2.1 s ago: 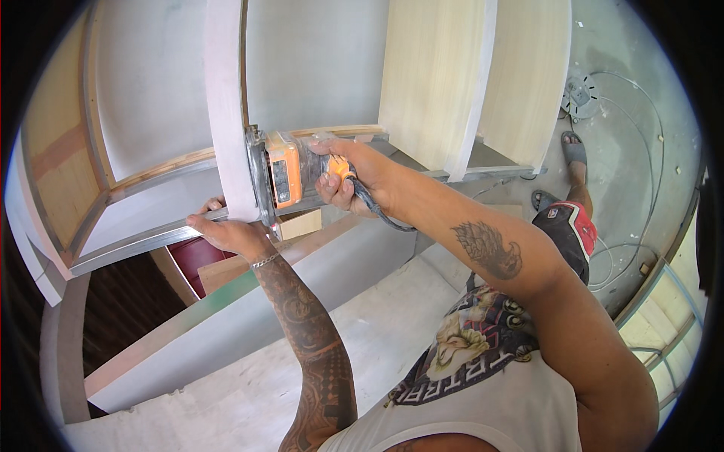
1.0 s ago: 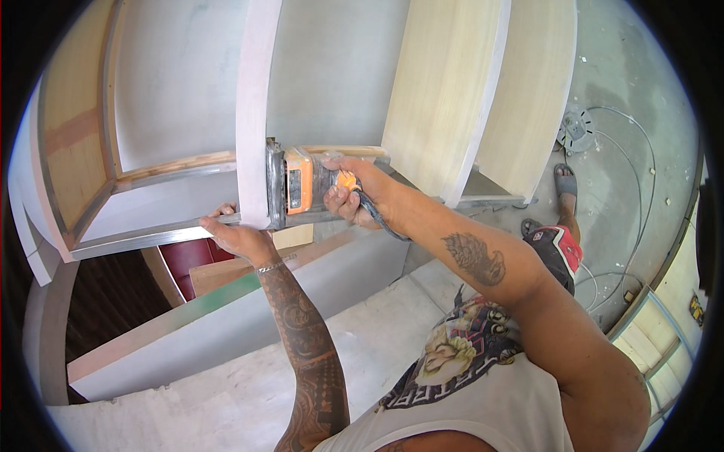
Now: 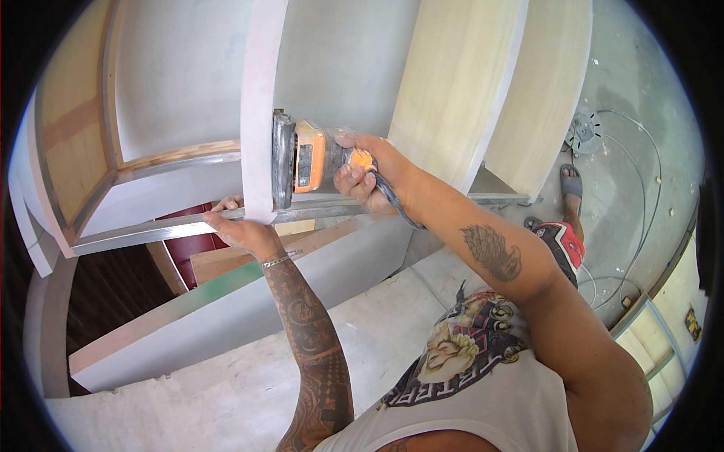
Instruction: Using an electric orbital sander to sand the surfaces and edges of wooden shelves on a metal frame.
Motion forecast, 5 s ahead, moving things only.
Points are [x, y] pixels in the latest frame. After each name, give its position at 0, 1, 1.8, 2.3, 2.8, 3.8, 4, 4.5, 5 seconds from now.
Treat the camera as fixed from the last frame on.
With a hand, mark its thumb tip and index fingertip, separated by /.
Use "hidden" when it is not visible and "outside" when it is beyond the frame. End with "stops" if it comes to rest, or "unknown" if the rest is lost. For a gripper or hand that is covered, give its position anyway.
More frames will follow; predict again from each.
orange and gray electric sander: [315, 159] [315, 179] [303, 185] [309, 185] [321, 178] [373, 95] [482, 98] [534, 132] [527, 109]
left hand: [203, 216]/[227, 207] [205, 219]/[229, 204] [209, 216]/[223, 201] [229, 202]/[221, 201] [224, 209]/[243, 197] [200, 227]/[220, 207] [187, 238]/[211, 215] [188, 234]/[210, 216] [258, 220]/[225, 225]
right hand: [340, 135]/[342, 164] [337, 158]/[346, 186] [322, 161]/[322, 185] [326, 161]/[337, 189] [337, 156]/[341, 184] [414, 83]/[411, 100] [516, 104]/[514, 122] [557, 157]/[565, 129] [559, 133]/[571, 92]

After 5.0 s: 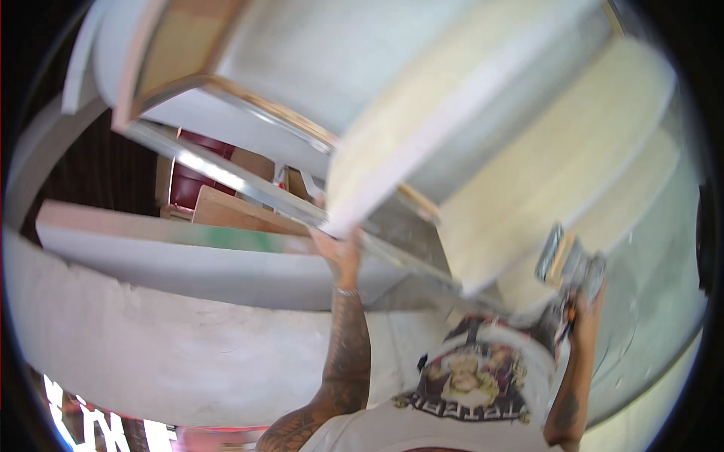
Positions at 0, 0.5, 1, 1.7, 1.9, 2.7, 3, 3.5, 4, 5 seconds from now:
orange and gray electric sander: [570, 263] [572, 262] [179, 92] [95, 107] [90, 103] [95, 148] [105, 145] [93, 99] [89, 100] [92, 78]
left hand: [355, 220]/[316, 200] [363, 234]/[345, 212] [422, 221]/[421, 221] [421, 220]/[431, 221] [422, 224]/[433, 222] [415, 228]/[427, 224] [417, 226]/[428, 222] [421, 224]/[429, 221] [420, 224]/[429, 222] [418, 225]/[426, 226]
right hand: [579, 290]/[601, 268] [576, 308]/[624, 255] unknown

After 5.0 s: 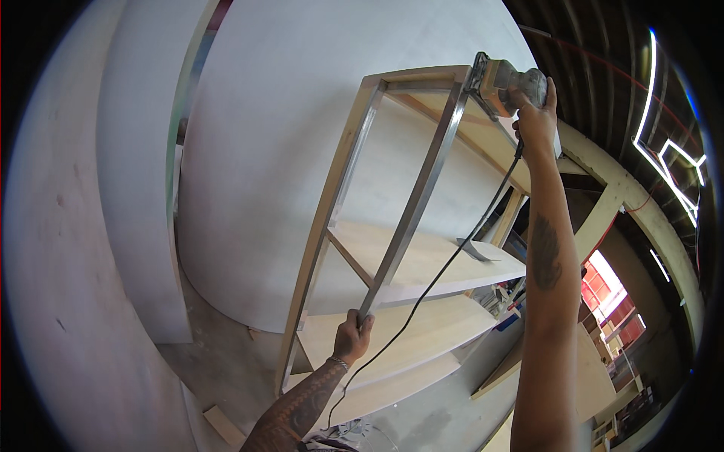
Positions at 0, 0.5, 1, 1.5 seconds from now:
orange and gray electric sander: [506, 87] [519, 109] [502, 70] [505, 74]
right hand: [512, 90]/[547, 83] [526, 102]/[556, 107] [509, 66]/[546, 66] [512, 67]/[550, 69]

